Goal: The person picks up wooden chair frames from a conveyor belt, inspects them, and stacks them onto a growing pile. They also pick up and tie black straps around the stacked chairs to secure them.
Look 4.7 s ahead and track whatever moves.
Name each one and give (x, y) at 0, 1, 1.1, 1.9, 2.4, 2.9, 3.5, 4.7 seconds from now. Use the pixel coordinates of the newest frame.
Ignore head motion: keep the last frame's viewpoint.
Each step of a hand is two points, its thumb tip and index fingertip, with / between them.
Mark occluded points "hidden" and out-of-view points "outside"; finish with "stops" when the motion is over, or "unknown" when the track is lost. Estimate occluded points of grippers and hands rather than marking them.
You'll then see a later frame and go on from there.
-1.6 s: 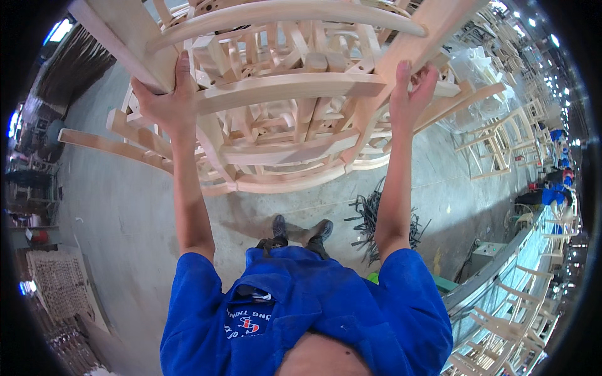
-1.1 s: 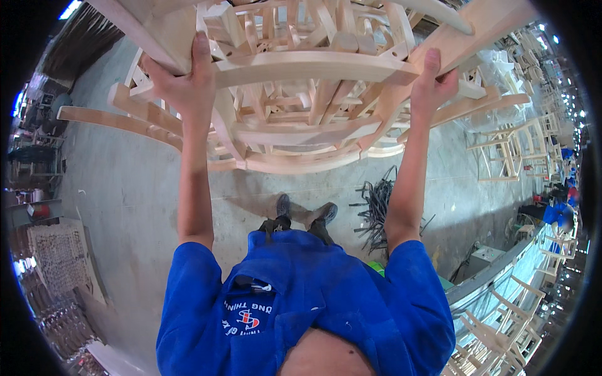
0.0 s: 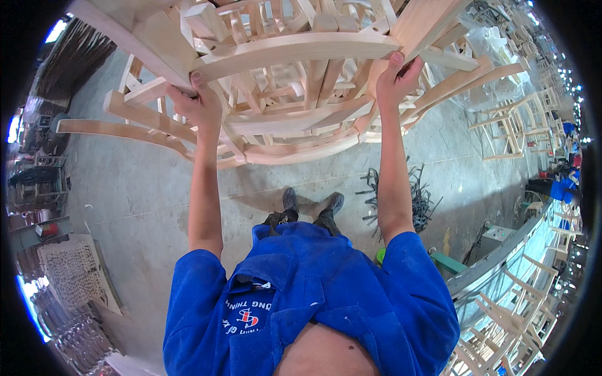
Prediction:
light wooden chair frame: (296, 52) (446, 140) (456, 145) (442, 81) (406, 38) (395, 33) (349, 49) (396, 132)
left hand: (195, 72)/(180, 74) (82, 67)/(83, 57) (74, 73)/(76, 61) outside (229, 27)/(198, 3) (227, 4)/outside (259, 65)/(224, 59) (378, 223)/(388, 210)
right hand: (398, 53)/(405, 50) (521, 60)/(507, 33) (526, 63)/(512, 36) (517, 61)/(510, 45) (472, 52)/(477, 35) (455, 32)/(462, 31) (409, 89)/(423, 84) (395, 308)/(393, 308)

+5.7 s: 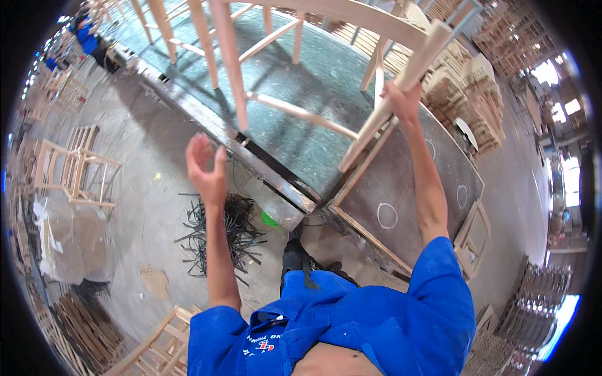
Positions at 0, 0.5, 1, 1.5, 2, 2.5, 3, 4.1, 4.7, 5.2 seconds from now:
light wooden chair frame: (325, 28) (426, 174) (436, 185) (408, 189) (450, 224) (461, 227) (458, 216) (460, 220) (460, 227) (458, 225)
left hand: (224, 150)/(202, 138) (302, 189)/(298, 178) (322, 131)/(319, 131) (367, 137)/(359, 139) (435, 170)/(428, 165) (455, 174)/(451, 169) (450, 165)/(446, 161) stops
right hand: (387, 84)/(391, 80) (483, 226)/(489, 214) (486, 239)/(480, 229) (449, 185)/(445, 194) (480, 227)/(483, 229) (484, 232)/(485, 235) (483, 221)/(483, 224) stops

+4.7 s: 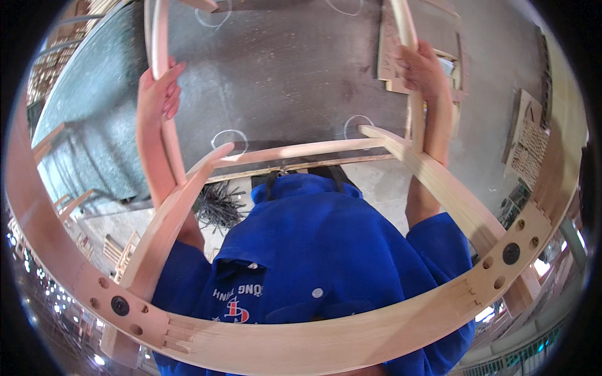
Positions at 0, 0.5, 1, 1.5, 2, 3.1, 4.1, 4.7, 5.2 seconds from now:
light wooden chair frame: (292, 141) (285, 139) (289, 132) (290, 115) (296, 153) (249, 357) (238, 352) outside (437, 340)
left hand: (182, 63)/(176, 65) (183, 62)/(177, 63) (183, 63)/(177, 64) (174, 57)/(171, 57) (113, 357)/(88, 338) (121, 360)/(106, 339) (124, 351)/(121, 343) (121, 363)/(101, 344) (113, 365)/(94, 336)
right hand: (395, 46)/(400, 47) (393, 51)/(397, 46) (395, 51)/(397, 45) (389, 39)/(390, 44) (542, 277)/(561, 250) (536, 275)/(554, 240) (539, 280)/(552, 243) (525, 276)/(540, 248) (524, 293)/(539, 271)

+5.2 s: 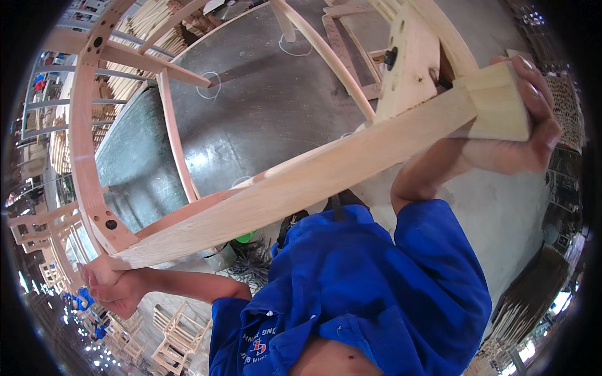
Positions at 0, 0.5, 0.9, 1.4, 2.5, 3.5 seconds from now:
light wooden chair frame: (273, 132) (279, 197) (164, 238) (146, 244) (199, 271) (264, 129)
left hand: (90, 293)/(89, 270) (83, 267)/(82, 258) (92, 263)/(85, 255) (95, 276)/(89, 268) (87, 273)/(86, 269) (132, 258)/(128, 236)
right hand: (554, 147)/(528, 86) (563, 92)/(513, 13) (552, 129)/(512, 44) (550, 138)/(526, 82) (549, 114)/(529, 101) (360, 134)/(360, 126)

